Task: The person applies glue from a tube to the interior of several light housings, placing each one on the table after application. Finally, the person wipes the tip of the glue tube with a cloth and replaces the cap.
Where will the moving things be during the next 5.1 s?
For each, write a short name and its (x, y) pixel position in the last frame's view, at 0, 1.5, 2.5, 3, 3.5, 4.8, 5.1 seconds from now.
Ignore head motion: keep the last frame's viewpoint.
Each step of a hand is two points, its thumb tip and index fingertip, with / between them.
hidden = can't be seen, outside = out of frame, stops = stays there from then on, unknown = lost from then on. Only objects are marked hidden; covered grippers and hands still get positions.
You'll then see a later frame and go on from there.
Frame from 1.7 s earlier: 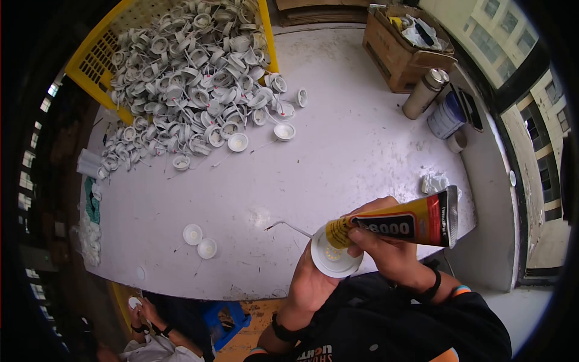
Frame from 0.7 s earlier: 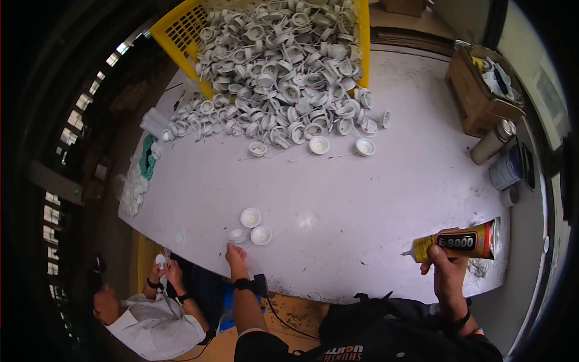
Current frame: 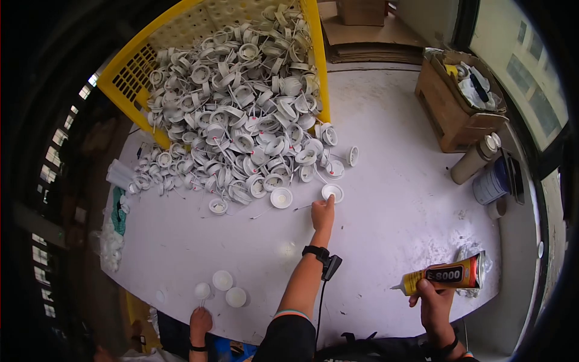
yellow E-8000 glue tube: (443, 276) (447, 346) (427, 361) outside outside (416, 320) (427, 292)
round white light housing: (332, 193) (357, 354) outside (368, 361) (359, 352) (235, 295) (242, 270)
left hand: (332, 197)/(323, 202) (330, 349)/(360, 332) (343, 356)/(377, 339) (342, 358)/(375, 338) (329, 352)/(358, 332) (225, 300)/(234, 296) (251, 275)/(252, 271)
right hand: (422, 281)/(427, 272) (421, 355)/(428, 338) (396, 361)/(406, 349) (397, 360)/(406, 353) outside (390, 330)/(394, 319) (404, 299)/(406, 290)

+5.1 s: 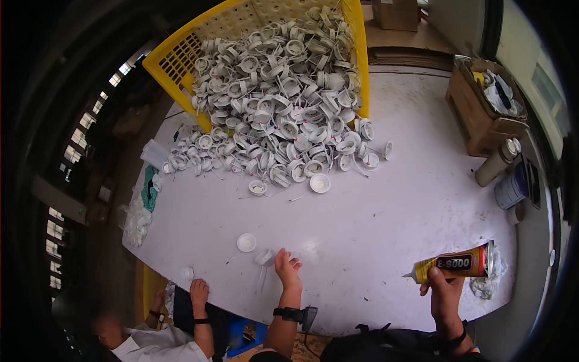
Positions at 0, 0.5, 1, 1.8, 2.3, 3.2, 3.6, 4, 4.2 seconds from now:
yellow E-8000 glue tube: (453, 264) (457, 240) (457, 255) (441, 299) (460, 300) (463, 324) (455, 327) (452, 329) (451, 331)
round white light housing: (320, 183) (320, 183) (325, 211) (304, 313) (310, 339) (404, 347) (405, 355) (400, 359) (401, 358)
left hand: (285, 252)/(285, 249) (320, 184)/(315, 194) (323, 208)/(326, 209) (308, 295)/(308, 292) (323, 314)/(328, 308) (372, 324)/(399, 309) (379, 328)/(405, 313) stops
right hand: (433, 269)/(435, 263) (441, 243)/(441, 241) (440, 257)/(442, 253) (418, 305)/(419, 293) (441, 305)/(444, 293) (434, 327)/(445, 312) (426, 328)/(437, 313) (422, 327)/(431, 315) (422, 326)/(431, 315)

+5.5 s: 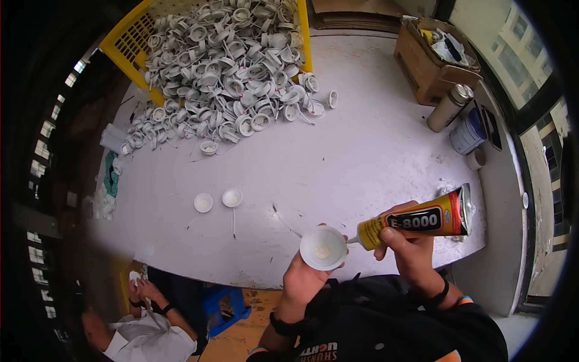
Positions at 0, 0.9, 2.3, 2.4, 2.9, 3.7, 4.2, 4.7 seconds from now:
yellow E-8000 glue tube: (414, 220) (494, 236) (489, 194) (489, 195) (500, 179) (500, 183) (501, 187) (509, 183)
round white light housing: (323, 248) (218, 238) (143, 276) stops
small white glue cap: hidden (443, 179) (443, 179) (443, 179) hidden hidden hidden (475, 187)
crumpled white cloth: (450, 195) (450, 195) (470, 203) (470, 203) (466, 201) stops
left hand: (297, 247)/(325, 230) (224, 243)/(217, 241) (465, 198)/(461, 195) (465, 195)/(462, 192) (463, 189)/(464, 186) (446, 179)/(447, 176) (442, 180)/(441, 178) (475, 186)/(474, 184)
right hand: (384, 232)/(388, 216) (489, 234)/(484, 232) (478, 195)/(475, 197) (478, 196)/(475, 197) (495, 182)/(492, 181) (496, 182)/(492, 179) (502, 186)/(497, 179) (504, 186)/(498, 182)

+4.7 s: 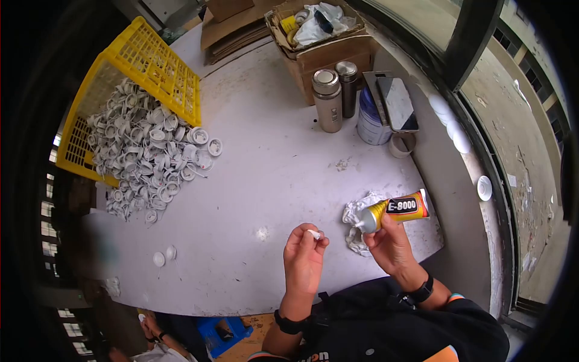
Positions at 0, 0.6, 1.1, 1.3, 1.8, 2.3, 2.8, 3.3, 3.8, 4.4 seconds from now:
yellow E-8000 glue tube: (396, 209) (380, 224) (379, 222) (378, 222) (377, 222) (375, 223) (394, 189) (394, 164) stops
small white glue cap: (314, 234) (315, 255) (315, 254) (315, 254) (315, 253) (326, 252) (366, 193) hidden hidden hidden
crumpled white cloth: (362, 222) (362, 222) (362, 222) (362, 222) (362, 222) (362, 222) (362, 222) (364, 231) (389, 215) (385, 201)
left hand: (315, 232)/(318, 227) (307, 258)/(297, 250) unknown
right hand: (388, 213)/(381, 206) (366, 232)/(361, 221) (365, 229)/(359, 222) (364, 229)/(358, 222) (364, 228)/(356, 222) (361, 232)/(355, 224) (386, 186)/(383, 191) (367, 222)/(369, 204) (387, 212)/(387, 197) (300, 137)/(298, 119)

